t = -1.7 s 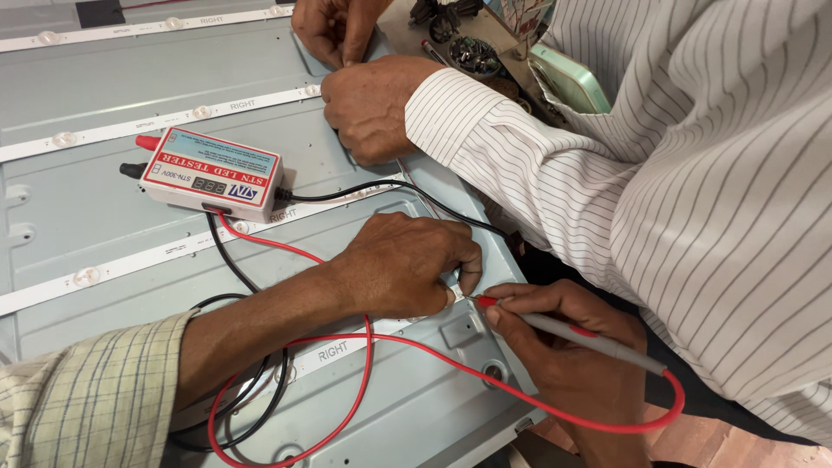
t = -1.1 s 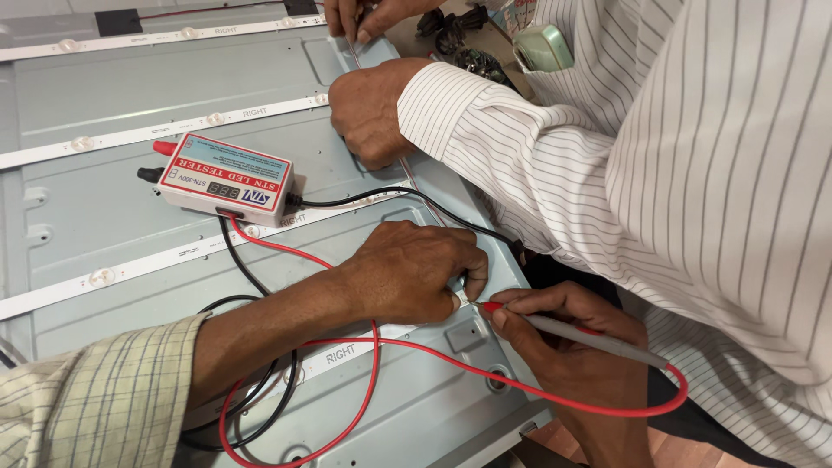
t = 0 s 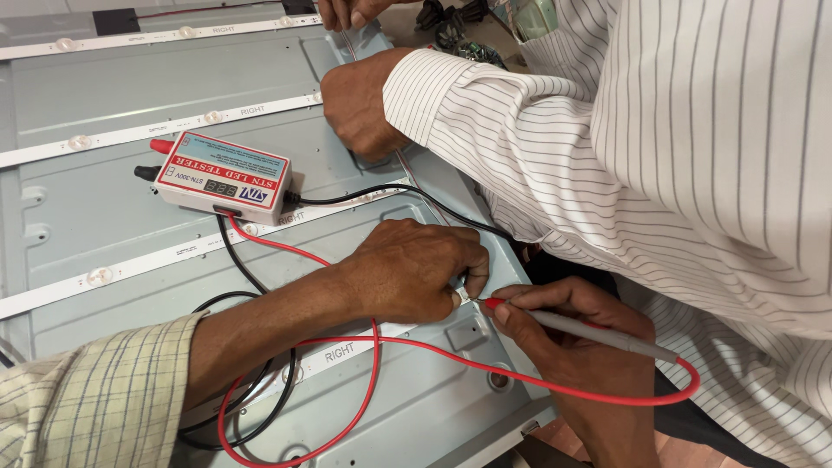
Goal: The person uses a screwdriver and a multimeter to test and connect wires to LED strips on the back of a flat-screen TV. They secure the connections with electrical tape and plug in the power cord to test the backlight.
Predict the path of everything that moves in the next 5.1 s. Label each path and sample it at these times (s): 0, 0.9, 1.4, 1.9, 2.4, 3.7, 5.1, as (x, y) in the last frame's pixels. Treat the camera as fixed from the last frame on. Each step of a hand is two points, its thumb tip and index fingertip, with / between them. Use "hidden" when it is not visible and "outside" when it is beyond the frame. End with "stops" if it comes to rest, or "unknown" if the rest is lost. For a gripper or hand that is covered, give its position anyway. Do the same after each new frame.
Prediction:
grey test probe with red lead: (582, 330) (460, 407) (460, 407) (460, 407) (460, 407) hidden hidden
thin red and black connecting wire: (408, 170) (408, 170) (411, 183) (408, 184) (375, 131) (375, 131) (375, 124)
left hand: (445, 297)/(459, 298) (457, 311)/(482, 267) (469, 307)/(489, 242) (473, 305)/(489, 238) (471, 292)/(490, 230) (390, 231)/(389, 202) (388, 196)/(402, 199)
right hand: (501, 308)/(510, 301) (510, 351)/(494, 320) (491, 298)/(479, 278) (500, 290)/(497, 279) (525, 251)/(517, 232) (444, 193)/(429, 170) (439, 188)/(434, 173)

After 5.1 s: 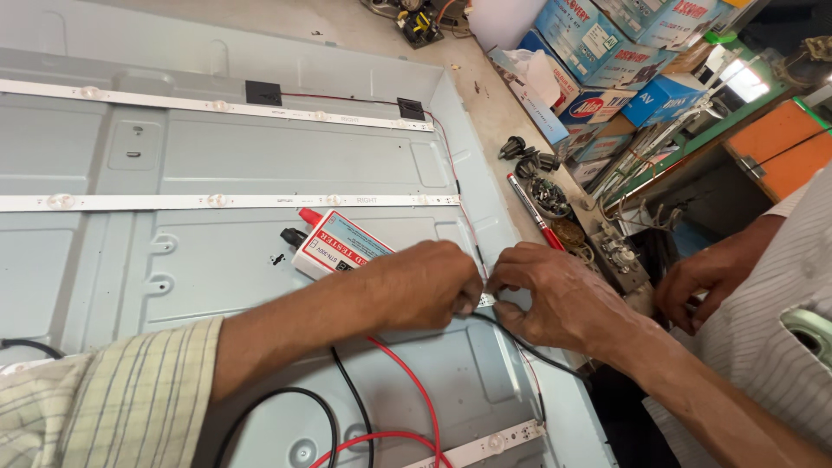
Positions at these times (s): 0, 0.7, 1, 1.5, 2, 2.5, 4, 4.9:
thin red and black connecting wire: (480, 257) (475, 245) (478, 250) (482, 259) (481, 258) (480, 260) (468, 219) (467, 222)
left hand: (453, 307)/(462, 310) (489, 272)/(496, 268) (492, 274)/(493, 270) (477, 305)/(484, 281) (478, 307)/(486, 284) (478, 307)/(479, 282) (431, 201)/(434, 198) (440, 202)/(441, 205)
right hand: (500, 310)/(496, 294) (501, 307)/(497, 293) (503, 308)/(500, 293) (502, 309)/(500, 292) (504, 308)/(500, 284) (505, 307)/(497, 284) (476, 211)/(473, 194) (470, 212)/(458, 189)

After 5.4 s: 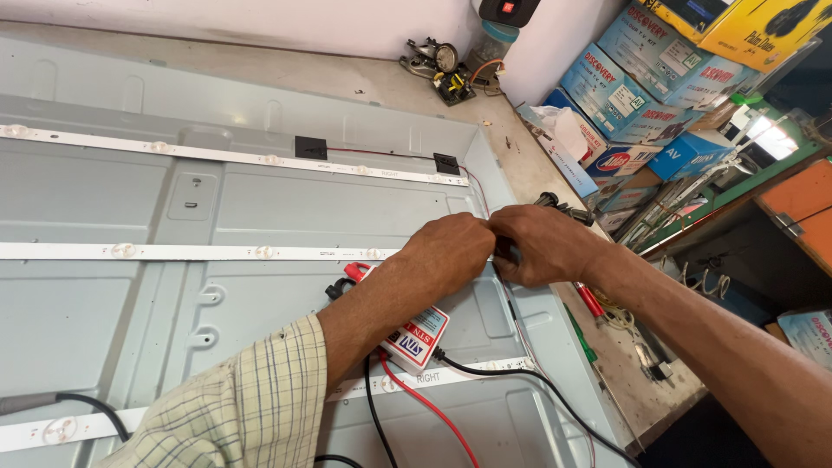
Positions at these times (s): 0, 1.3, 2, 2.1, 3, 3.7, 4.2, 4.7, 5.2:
left hand: (470, 255)/(469, 257) (470, 259)/(467, 260) (464, 260)/(461, 262) (462, 263)/(458, 264) (468, 261)/(468, 263) (468, 262)/(467, 262) (469, 258)/(468, 256) (448, 237)/(450, 206) (465, 226)/(454, 204)
right hand: (505, 264)/(501, 247) (501, 265)/(496, 249) (500, 262)/(492, 245) (497, 257)/(493, 245) (500, 265)/(496, 247) (503, 236)/(497, 232) (503, 209)/(492, 194) (469, 186)/(458, 175) (467, 185)/(462, 179)

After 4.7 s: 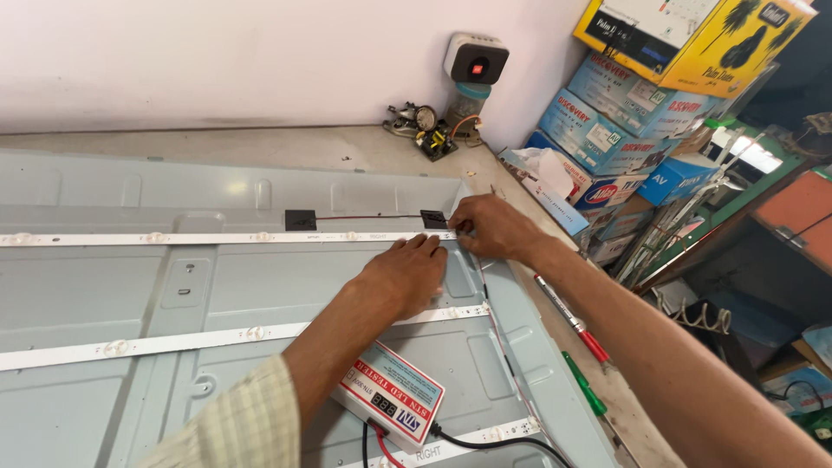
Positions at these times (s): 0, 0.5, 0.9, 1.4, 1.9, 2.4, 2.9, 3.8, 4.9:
thin red and black connecting wire: (495, 328) (500, 332) (502, 335) (501, 335) (501, 335) (497, 334) (497, 334) (491, 349) (491, 349)
left hand: (442, 289)/(442, 258) (458, 277)/(446, 255) (458, 277)/(446, 258) (459, 276)/(451, 254) (460, 275)/(454, 251) (458, 276)/(455, 254) (455, 277)/(452, 255) (457, 279)/(449, 256) (369, 418)/(385, 350)
right hand: (458, 237)/(447, 227) (456, 236)/(451, 230) (462, 240)/(452, 233) (460, 239)/(453, 233) (458, 238)/(452, 233) (451, 242)/(454, 240) (449, 246)/(452, 239) (463, 194)/(458, 187) (565, 437)/(550, 390)

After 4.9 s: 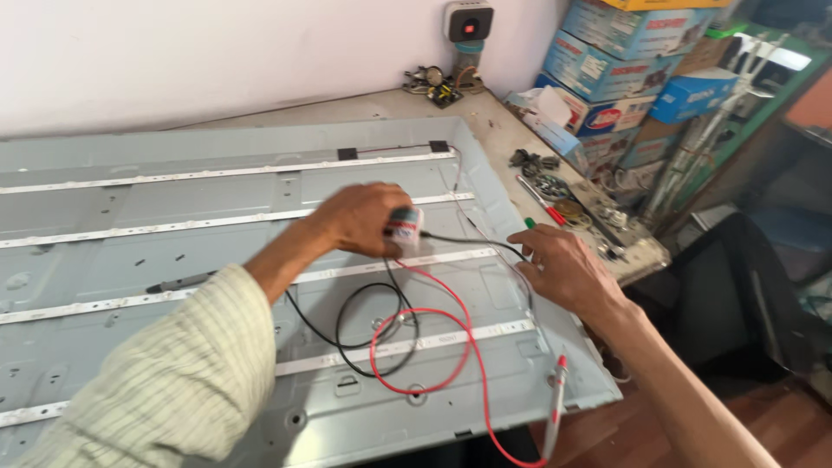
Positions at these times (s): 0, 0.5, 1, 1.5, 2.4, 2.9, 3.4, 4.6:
white and red LED tester box: (404, 227) (393, 230) (382, 206) stops
black power cord with plug: (501, 244) (501, 244) (501, 244) (623, 334) (606, 376) (575, 332) hidden (473, 363)
grey TV back panel with LED strips: (214, 270) (214, 270) (206, 307) (210, 299) (186, 270) stops
left hand: (393, 258)/(401, 221) (400, 251)/(401, 206) (422, 394)/(436, 335) (453, 414)/(458, 375) outside outside outside/(628, 453) (310, 448)/(330, 453)
right hand: (523, 268)/(513, 241) (620, 319)/(626, 296) (528, 337)/(535, 329) (613, 330)/(613, 327) (621, 329)/(614, 305) (573, 397)/(572, 363) (599, 460)/(586, 427) outside/(413, 462)

